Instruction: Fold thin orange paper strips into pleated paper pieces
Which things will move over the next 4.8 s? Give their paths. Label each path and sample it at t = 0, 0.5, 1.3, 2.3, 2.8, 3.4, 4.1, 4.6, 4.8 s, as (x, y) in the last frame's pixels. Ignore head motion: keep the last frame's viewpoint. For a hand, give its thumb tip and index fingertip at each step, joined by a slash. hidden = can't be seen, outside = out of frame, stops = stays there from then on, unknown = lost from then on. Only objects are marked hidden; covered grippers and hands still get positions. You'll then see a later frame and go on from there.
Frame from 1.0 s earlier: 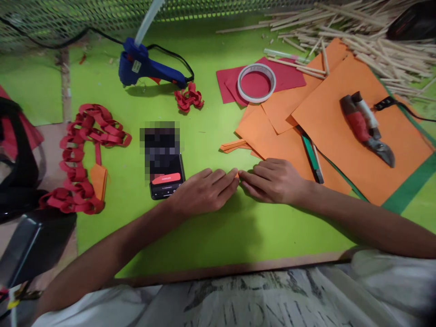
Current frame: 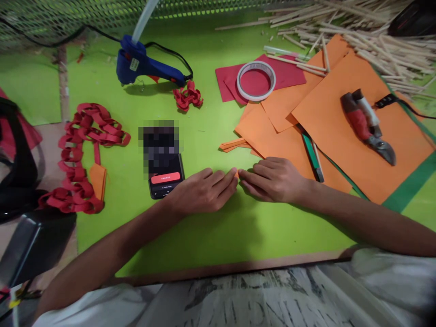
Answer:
thin orange paper strip: (236, 175) (236, 176) (234, 176) (235, 174) (235, 175) (235, 176) (232, 177) (225, 180) (225, 181)
left hand: (229, 187)/(237, 178) (228, 185)/(237, 177) (231, 189)/(233, 180) (241, 197)/(239, 178) (242, 198)/(240, 177) (239, 195)/(239, 177) (234, 191)/(231, 183) (247, 249)/(252, 226) (233, 215)/(229, 198)

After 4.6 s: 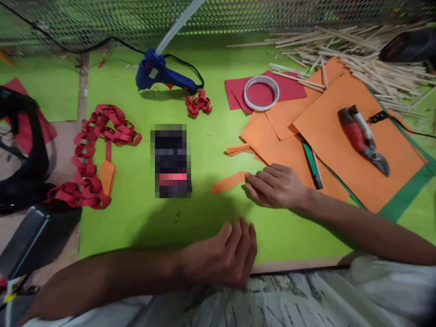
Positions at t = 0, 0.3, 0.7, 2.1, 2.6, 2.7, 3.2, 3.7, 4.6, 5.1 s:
thin orange paper strip: (229, 183) (229, 183) (233, 173) (236, 171) (236, 170) stops
left hand: (249, 250)/(253, 228) (235, 217)/(232, 200) (222, 194)/(227, 180) (224, 181)/(230, 178) (223, 179)/(230, 178) (222, 178)/(229, 178) (219, 179)/(230, 179) (222, 177)/(230, 175) (224, 174)/(231, 171) (224, 173)/(232, 173)
right hand: (246, 187)/(247, 178) (247, 186)/(247, 178) (250, 181)/(252, 174) (252, 177)/(247, 174) (254, 177)/(246, 173) (255, 177)/(245, 174) (254, 179)/(245, 175) (254, 178)/(244, 173) (251, 182)/(244, 175) (254, 175)/(245, 172)

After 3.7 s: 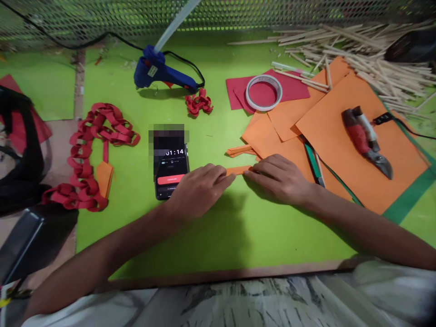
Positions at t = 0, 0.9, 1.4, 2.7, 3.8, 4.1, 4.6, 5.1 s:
left hand: (223, 179)/(231, 177) (226, 176)/(233, 173) (225, 175)/(233, 174) (226, 186)/(238, 175) (218, 178)/(232, 174) (217, 176)/(231, 172) (220, 175)/(230, 170) (229, 187)/(238, 172)

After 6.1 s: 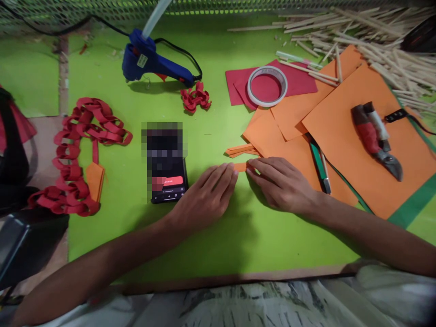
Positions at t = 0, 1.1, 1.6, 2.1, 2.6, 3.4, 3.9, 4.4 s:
thin orange paper strip: (238, 167) (235, 180) stops
left hand: (228, 192)/(238, 173) (216, 208)/(226, 190) (220, 207)/(225, 187) (228, 211)/(231, 186) (228, 212)/(229, 186) (233, 214)/(235, 185) (233, 214)/(234, 185) (228, 213)/(227, 185)
right hand: (257, 181)/(247, 174) (264, 197)/(249, 187) (264, 197)/(248, 185) (262, 197)/(249, 185) (261, 198)/(246, 184) (261, 198)/(245, 184) (260, 198)/(244, 184) (262, 198)/(248, 183)

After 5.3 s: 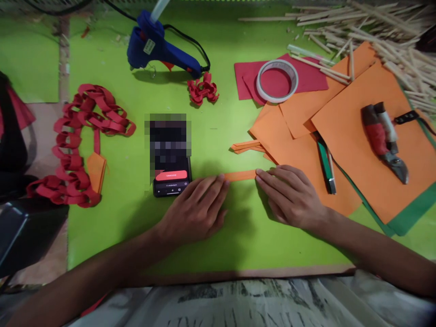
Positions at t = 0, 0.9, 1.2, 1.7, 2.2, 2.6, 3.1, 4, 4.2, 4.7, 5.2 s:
left hand: (225, 207)/(231, 184) (219, 204)/(226, 185) (220, 204)/(226, 186) (220, 203)/(226, 184) (221, 204)/(224, 185) (250, 225)/(255, 194) (253, 224)/(258, 189) (256, 224)/(258, 190) (255, 224)/(257, 190) (253, 222)/(242, 186) (251, 221)/(246, 187)

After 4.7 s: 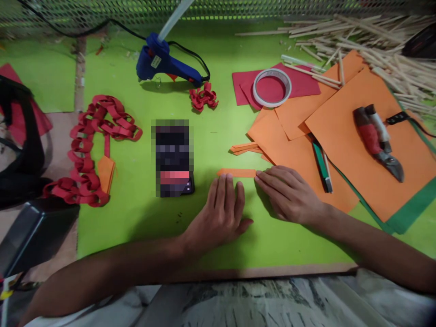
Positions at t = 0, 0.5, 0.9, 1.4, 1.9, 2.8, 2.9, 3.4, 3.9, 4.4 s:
thin orange paper strip: (238, 173) (238, 172) (242, 174) (248, 181) (246, 184) (245, 182) (246, 182) stops
left hand: (252, 221)/(241, 186) (251, 220)/(246, 186) (245, 210)/(240, 181) (246, 207)/(245, 188) (232, 191)/(233, 186) (231, 189)/(237, 185) (231, 187)/(237, 184) (239, 187)/(243, 184) (235, 184)/(245, 183) (238, 184)/(251, 179)
right hand: (269, 195)/(253, 183) (266, 196)/(255, 185) (262, 218)/(249, 209) (262, 196)/(252, 185) (259, 194)/(254, 188) (258, 194)/(254, 188) (260, 193)/(252, 189) (262, 193)/(252, 191) (262, 189)/(253, 184) (262, 186)/(254, 181)

